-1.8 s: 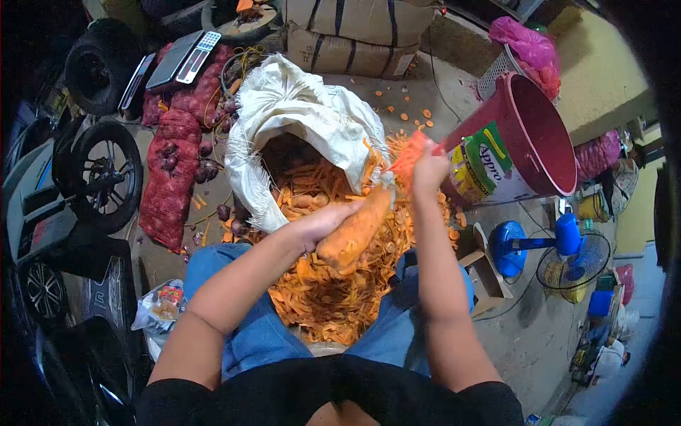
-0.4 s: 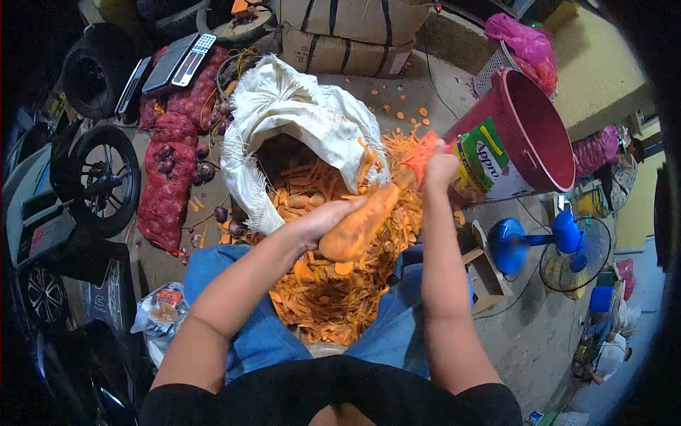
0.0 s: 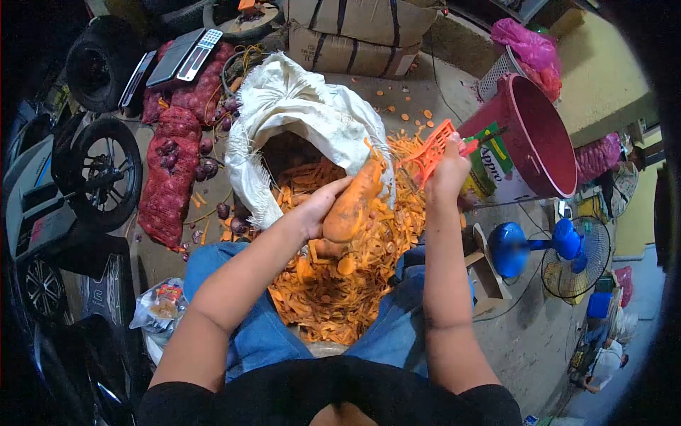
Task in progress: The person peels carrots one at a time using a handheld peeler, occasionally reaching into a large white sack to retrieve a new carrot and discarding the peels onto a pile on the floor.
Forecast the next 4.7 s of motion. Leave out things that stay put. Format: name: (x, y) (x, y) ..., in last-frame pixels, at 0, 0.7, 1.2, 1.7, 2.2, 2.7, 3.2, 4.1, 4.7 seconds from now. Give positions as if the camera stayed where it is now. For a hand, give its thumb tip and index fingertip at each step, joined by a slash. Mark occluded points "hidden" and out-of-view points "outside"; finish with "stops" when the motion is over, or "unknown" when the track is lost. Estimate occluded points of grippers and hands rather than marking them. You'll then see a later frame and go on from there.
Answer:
large carrot: (353, 202) (363, 219) (362, 221) (354, 227) (350, 217) (345, 219) (349, 210) (362, 220) (365, 229)
orange plastic peeler: (430, 152) (434, 155) (418, 155) (383, 170) (359, 191) (354, 194) (370, 179) (428, 157) (443, 157)
small red-handled knife: (469, 147) (468, 151) (453, 145) (414, 156) (391, 167) (387, 171) (408, 163) (459, 153) (476, 154)
left hand: (351, 176)/(372, 191) (365, 190)/(381, 207) (364, 189)/(379, 209) (366, 188)/(379, 202) (353, 176)/(370, 189) (354, 176)/(371, 187) (353, 177)/(371, 184) (365, 188)/(379, 208) (369, 198)/(382, 219)
right hand: (452, 135)/(443, 140) (456, 142)/(451, 149) (445, 137)/(437, 146) (410, 142)/(405, 151) (379, 158)/(377, 161) (376, 160)/(373, 168) (396, 150)/(391, 158) (455, 141)/(447, 149) (461, 143)/(451, 148)

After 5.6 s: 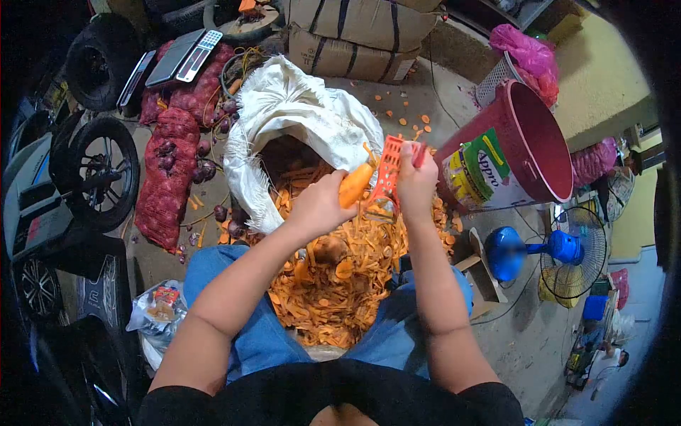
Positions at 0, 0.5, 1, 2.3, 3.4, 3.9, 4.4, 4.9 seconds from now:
large carrot: (354, 185) (327, 200) (328, 200) (339, 211) (345, 212) (323, 186) (321, 191) (330, 197)
orange plastic peeler: (387, 173) (379, 226) (370, 231) (380, 215) (388, 212) (368, 223) stops
small red-handled knife: (419, 154) (364, 189) (356, 199) (375, 183) (386, 178) (357, 189) (354, 191) (360, 189)
left hand: (355, 200)/(343, 173) (347, 195)/(347, 175) (348, 206)/(346, 176) (347, 231)/(358, 183) (347, 237)/(362, 195) (339, 197)/(342, 172) (334, 196)/(342, 173) (342, 214)/(350, 182)
right hand: (414, 146)/(407, 151) (383, 200)/(385, 195) (373, 209)/(375, 204) (381, 193)/(388, 194) (388, 190)/(395, 191) (373, 199)/(374, 197) stops

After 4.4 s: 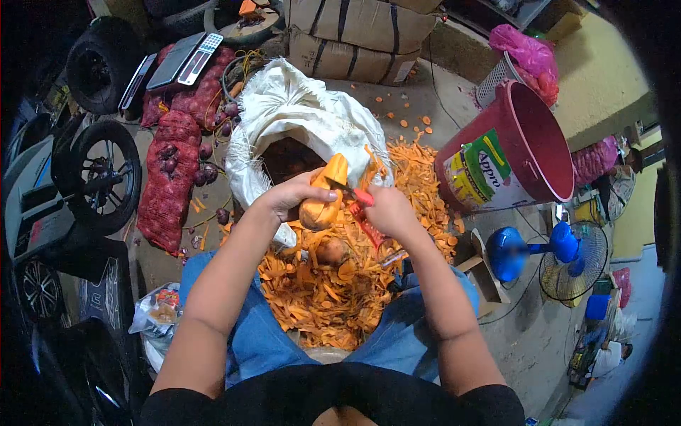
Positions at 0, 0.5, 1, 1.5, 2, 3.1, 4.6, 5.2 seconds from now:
large carrot: (323, 193) (332, 199) (325, 192) (322, 181) (322, 183) (308, 176) (313, 185) (318, 182)
orange plastic peeler: (368, 226) (371, 225) (375, 215) (380, 217) (351, 231) (372, 232) (375, 208) (368, 233)
small red-handled knife: (356, 193) (362, 191) (368, 171) (379, 173) (355, 186) (349, 200) (371, 175) (344, 206)
left hand: (336, 198)/(344, 175) (345, 216)/(352, 184) (335, 201)/(341, 179) (331, 176)/(336, 162) (300, 148)/(327, 156) (279, 153)/(306, 155) (300, 160)/(325, 168) (308, 157)/(333, 169)
right hand: (372, 202)/(372, 200) (371, 201)/(376, 199) (376, 186)/(379, 186) (384, 188)/(388, 192) (344, 201)/(343, 199) (361, 201)/(368, 194) (379, 181)/(380, 176) (362, 210)/(366, 205)

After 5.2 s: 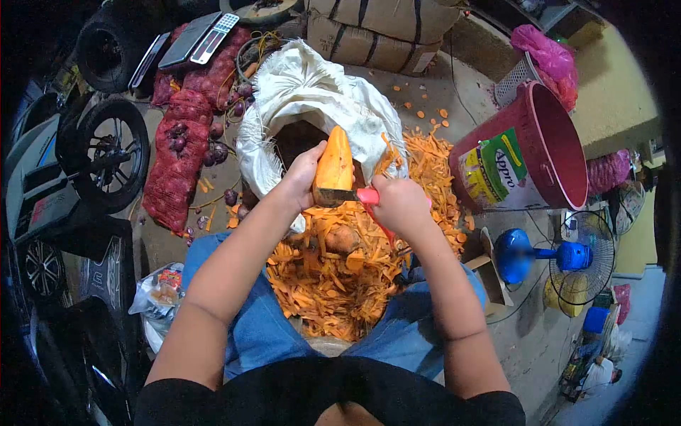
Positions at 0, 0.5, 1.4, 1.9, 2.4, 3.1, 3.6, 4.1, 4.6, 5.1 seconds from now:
large carrot: (334, 167) (337, 169) (341, 175) (353, 200) (336, 167) (361, 207) (341, 159) (348, 151) (347, 145) (352, 143)
orange plastic peeler: (382, 225) (383, 228) (381, 221) (397, 184) (374, 226) (395, 187) (373, 215) (375, 228) (372, 216) (366, 212)
small red-handled knife: (360, 195) (362, 190) (366, 184) (409, 151) (357, 194) (403, 157) (367, 173) (363, 187) (365, 181) (373, 179)
left hand: (325, 140)/(350, 155) (327, 144)/(350, 157) (331, 142)/(354, 155) (351, 170)/(367, 190) (325, 143)/(350, 155) (353, 177)/(371, 193) (347, 172)/(355, 147) (353, 190)/(343, 126) (357, 191)/(343, 123) (366, 189)/(346, 119)
right hand: (377, 200)/(382, 195) (372, 193)/(381, 187) (374, 186)/(379, 180) (403, 162)/(406, 163) (372, 200)/(379, 198) (404, 167)/(408, 169) (379, 190)/(381, 187) (376, 198)/(383, 195) (372, 185)/(381, 182) (373, 176)/(380, 177)

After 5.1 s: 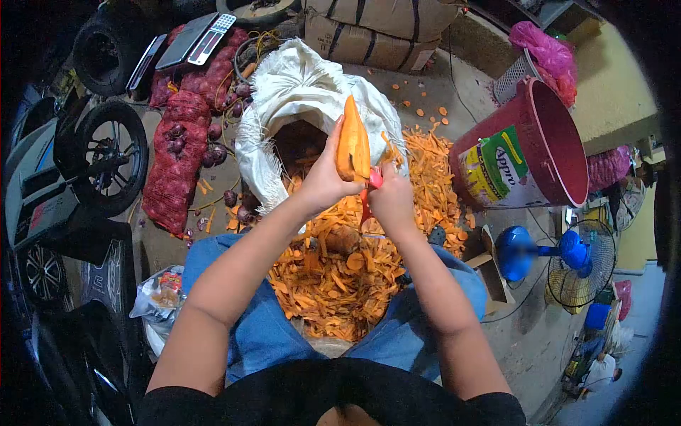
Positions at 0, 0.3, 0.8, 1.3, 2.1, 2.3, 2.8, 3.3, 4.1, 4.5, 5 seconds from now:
large carrot: (352, 143) (356, 149) (358, 152) (362, 162) (367, 176) (422, 255) (366, 160) (355, 159) (347, 144) (363, 169) (359, 172)
orange plastic peeler: (367, 212) (371, 198) (372, 203) (378, 204) (385, 205) (392, 179) (376, 218) (384, 211) (369, 228) (366, 212) (388, 207)
small red-handled knife: (373, 179) (377, 175) (378, 169) (382, 167) (383, 167) (409, 154) (383, 182) (396, 173) (373, 197) (395, 152) (404, 166)
left hand: (366, 189)/(346, 119) (365, 194)/(353, 125) (365, 198)/(355, 130) (368, 205)/(358, 139) (375, 221)/(363, 162) (392, 277)/(414, 224) (365, 183)/(370, 155) (341, 181)/(341, 150) (361, 172)/(352, 136) (364, 175)/(364, 152) (363, 201)/(366, 178)
right hand: (373, 176)/(380, 177) (375, 164)/(385, 168) (375, 171)/(381, 164) (377, 164)/(383, 162) (376, 163)/(387, 165) (397, 159)/(398, 160) (367, 178)/(356, 176) (384, 179)/(384, 189) (358, 203)/(360, 210) (370, 165)/(359, 159) (391, 167)/(393, 164)

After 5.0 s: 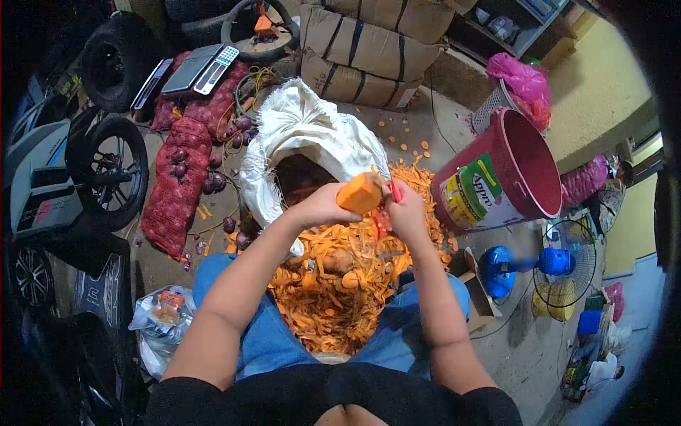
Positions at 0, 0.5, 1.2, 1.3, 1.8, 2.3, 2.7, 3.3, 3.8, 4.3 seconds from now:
large carrot: (359, 194) (366, 195) (372, 216) (363, 208) (369, 211) (371, 218) (375, 217) (366, 221) (366, 228) (353, 196)
orange plastic peeler: (382, 223) (389, 237) (373, 242) (371, 243) (405, 191) (403, 196) (408, 192) (421, 190) (407, 189) (401, 205)
small red-handled knife: (394, 190) (389, 205) (414, 192) (418, 190) (436, 180) (437, 186) (440, 185) (450, 185) (440, 181) (427, 192)
left hand: (363, 217)/(364, 200) (372, 222)/(371, 204) (374, 244)/(381, 215) (367, 233)/(370, 203) (375, 230)/(374, 205) (372, 231)/(370, 204) (365, 228)/(372, 198) (377, 212)/(374, 202) (364, 199)/(386, 222) (326, 171)/(356, 177)
right hand: (384, 190)/(384, 188) (390, 214)/(392, 206) (355, 219)/(356, 218) (366, 203)/(365, 205) (423, 169)/(412, 174) (430, 176)/(421, 187) (428, 175)/(420, 186) (437, 176)/(430, 176) (430, 171)/(422, 173) (415, 186)/(411, 188)

